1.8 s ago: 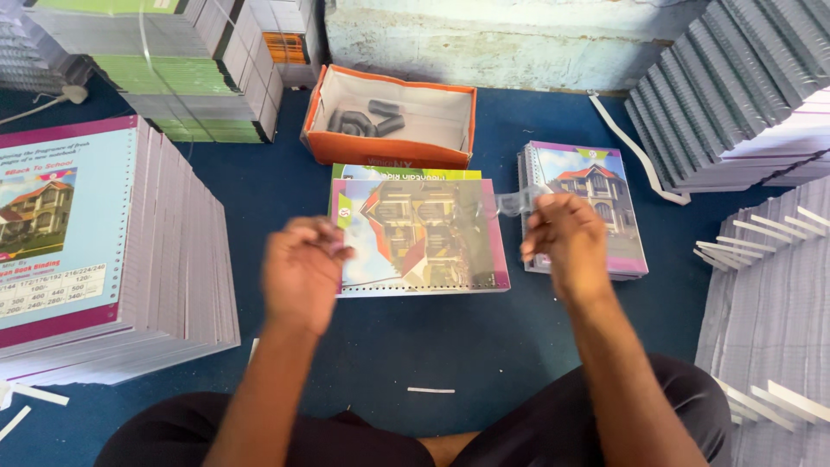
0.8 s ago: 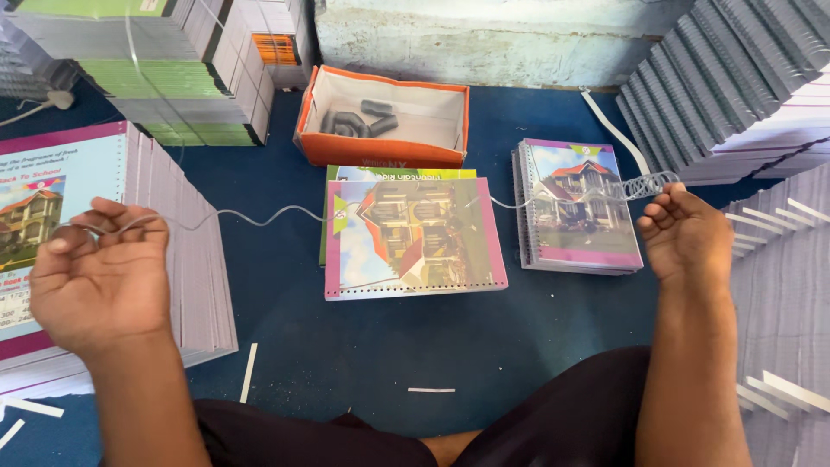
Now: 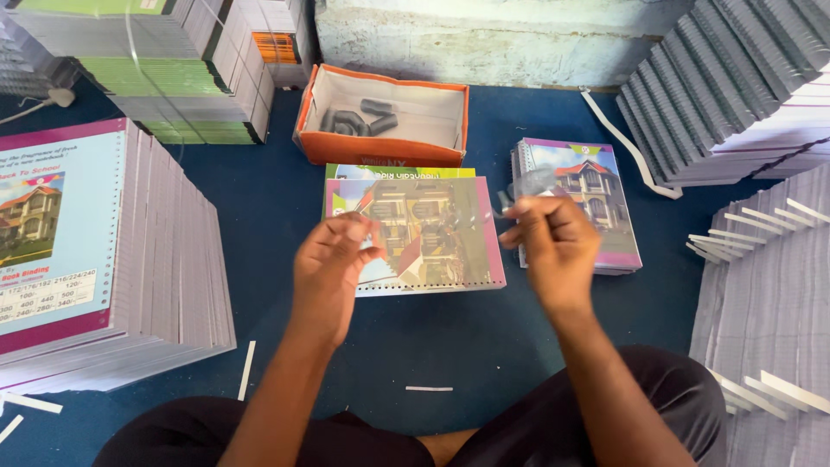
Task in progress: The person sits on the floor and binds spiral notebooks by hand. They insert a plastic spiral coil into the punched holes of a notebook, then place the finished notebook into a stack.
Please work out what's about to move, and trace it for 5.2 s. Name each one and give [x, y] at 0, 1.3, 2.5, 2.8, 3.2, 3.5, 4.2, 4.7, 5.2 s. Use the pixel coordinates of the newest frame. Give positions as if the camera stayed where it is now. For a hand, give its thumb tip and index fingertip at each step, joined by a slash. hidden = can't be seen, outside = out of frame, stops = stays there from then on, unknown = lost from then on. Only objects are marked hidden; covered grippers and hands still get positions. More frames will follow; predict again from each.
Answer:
clear plastic spiral coil: [454, 221] [411, 261] [367, 284] [342, 286] [349, 293] [351, 290] [370, 300] stops
left hand: [353, 230]/[358, 228] [403, 271]/[403, 252] [360, 301]/[366, 279] [351, 304]/[348, 272] [367, 307]/[373, 280] [370, 302]/[370, 277] [385, 311]/[383, 297] [389, 308]/[396, 292] [386, 304]/[387, 275]
right hand: [528, 208]/[521, 212] [394, 307]/[396, 294] [382, 310]/[379, 269] [388, 295]/[384, 271] [376, 313]/[374, 279] [395, 293]/[392, 282] [401, 297]/[396, 305] [414, 287]/[410, 295] [406, 285]/[402, 294]

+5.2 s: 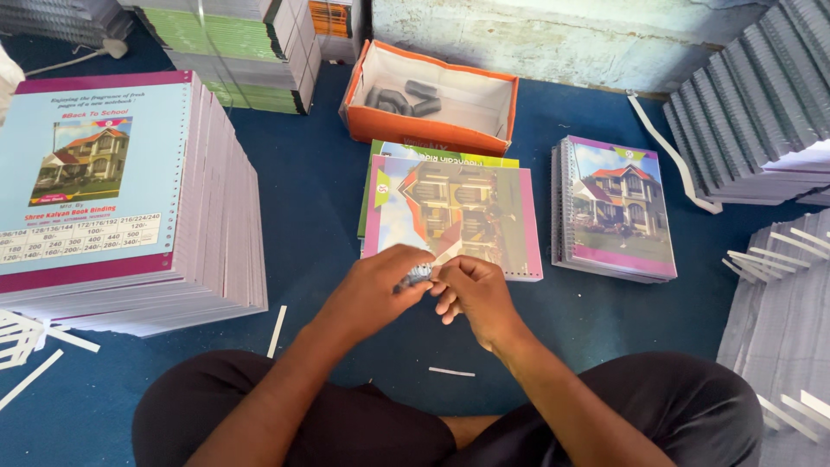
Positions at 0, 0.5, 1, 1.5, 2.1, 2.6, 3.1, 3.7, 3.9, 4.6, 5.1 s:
clear plastic spiral coil: [410, 276] [348, 279] [301, 317] [300, 320] [307, 309] [305, 306] [304, 302] [304, 302] [309, 294] [310, 288] [308, 286]
left hand: [425, 286]/[429, 257] [386, 274]/[386, 255] [353, 265]/[354, 266] [354, 263]/[348, 277] [359, 251]/[352, 271] [366, 247]/[363, 264] [364, 248]/[365, 269] [364, 248]/[367, 266] [359, 267]/[360, 259] [353, 251]/[359, 256] [349, 262]/[355, 247]
right hand: [441, 271]/[435, 280] [423, 285]/[416, 291] [381, 319]/[380, 324] [377, 311]/[378, 315] [368, 267]/[353, 276] [366, 269]/[354, 273] [367, 269]/[355, 277] [369, 262]/[355, 283] [371, 259]/[360, 286] [365, 272]/[365, 278] [365, 273]/[365, 279]

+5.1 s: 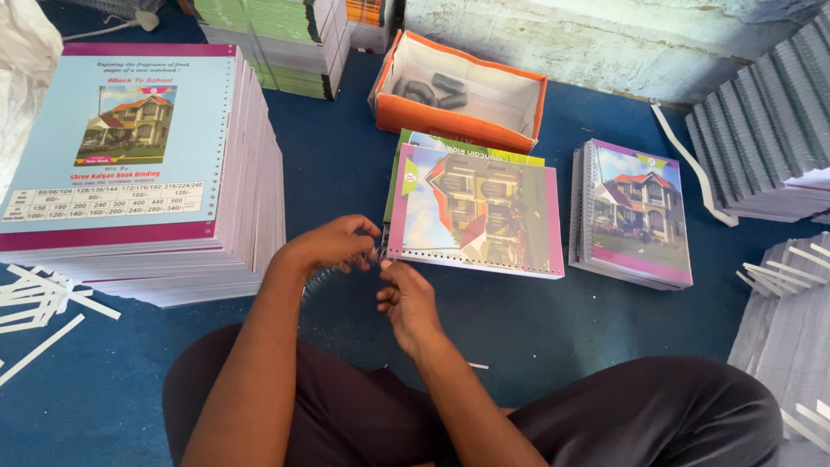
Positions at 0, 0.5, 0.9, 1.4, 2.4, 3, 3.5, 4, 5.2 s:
left hand: [372, 251]/[377, 237] [378, 248]/[379, 242] [384, 266]/[385, 229] [384, 261]/[386, 226] [387, 251]/[376, 234] [378, 247]/[373, 234] [373, 255]/[372, 233] [379, 256]/[373, 234] [383, 247]/[375, 237]
right hand: [388, 263]/[386, 269] [394, 257]/[389, 272] [397, 252]/[387, 274] [399, 256]/[386, 268] [401, 252]/[385, 272] [387, 261]/[382, 264] [389, 258]/[385, 266] [405, 253]/[391, 265] [394, 251]/[389, 263]

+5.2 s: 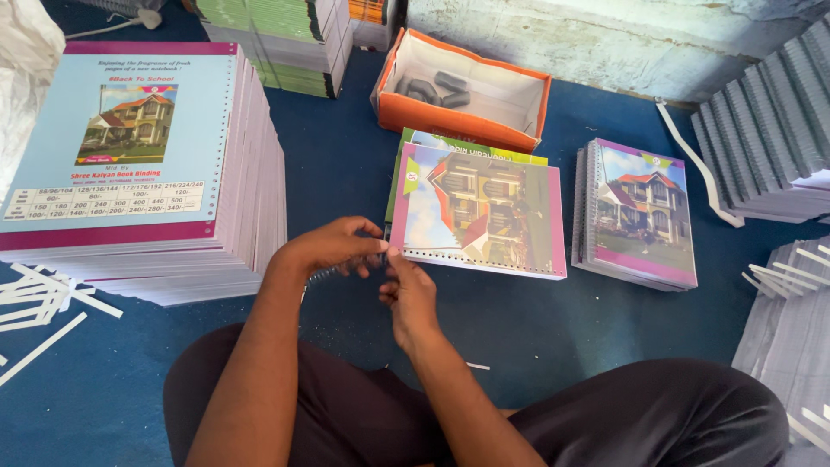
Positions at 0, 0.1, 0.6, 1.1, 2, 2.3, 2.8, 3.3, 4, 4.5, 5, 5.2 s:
left hand: [384, 246]/[377, 235] [382, 256]/[380, 231] [381, 259]/[379, 231] [383, 261]/[378, 229] [379, 260]/[372, 223] [383, 254]/[375, 229] [383, 260]/[375, 227] [381, 261]/[375, 229] [379, 261]/[374, 228] [382, 258]/[377, 229] [388, 251]/[374, 233] [381, 268]/[377, 222]
right hand: [396, 250]/[390, 262] [398, 248]/[390, 269] [397, 251]/[388, 270] [406, 252]/[393, 261] [406, 246]/[391, 262] [400, 250]/[391, 263] [398, 253]/[390, 267] [418, 254]/[397, 263] [421, 251]/[402, 261] [417, 250]/[400, 256] [405, 253]/[405, 252] [412, 244]/[399, 258]

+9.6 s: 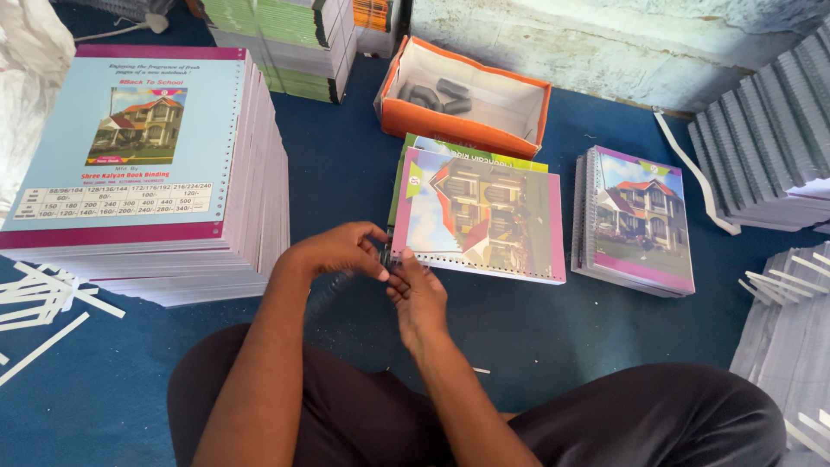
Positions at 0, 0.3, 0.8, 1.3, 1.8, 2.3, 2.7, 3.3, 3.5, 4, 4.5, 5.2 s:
clear plastic spiral coil: [350, 272] [350, 269] [350, 268] [350, 272] [350, 268] [350, 271] [353, 268] [353, 269] [354, 268] [358, 271] [371, 262] [362, 251]
left hand: [385, 275]/[386, 244] [388, 256]/[381, 259] [386, 265]/[384, 255] [391, 252]/[380, 265] [383, 261]/[379, 251] [387, 268]/[385, 244] [387, 254]/[386, 244] [388, 255]/[384, 233] [391, 259]/[386, 241] [395, 257]/[382, 267] [387, 246]/[375, 239] [394, 250]/[391, 244]
right hand: [409, 252]/[404, 260] [421, 253]/[403, 263] [432, 252]/[409, 269] [426, 255]/[412, 255] [431, 248]/[410, 265] [417, 254]/[416, 258] [412, 259]/[413, 248] [415, 255]/[406, 251] [413, 257]/[406, 257] [436, 259]/[415, 264] [436, 261]/[418, 271] [434, 253]/[417, 274]

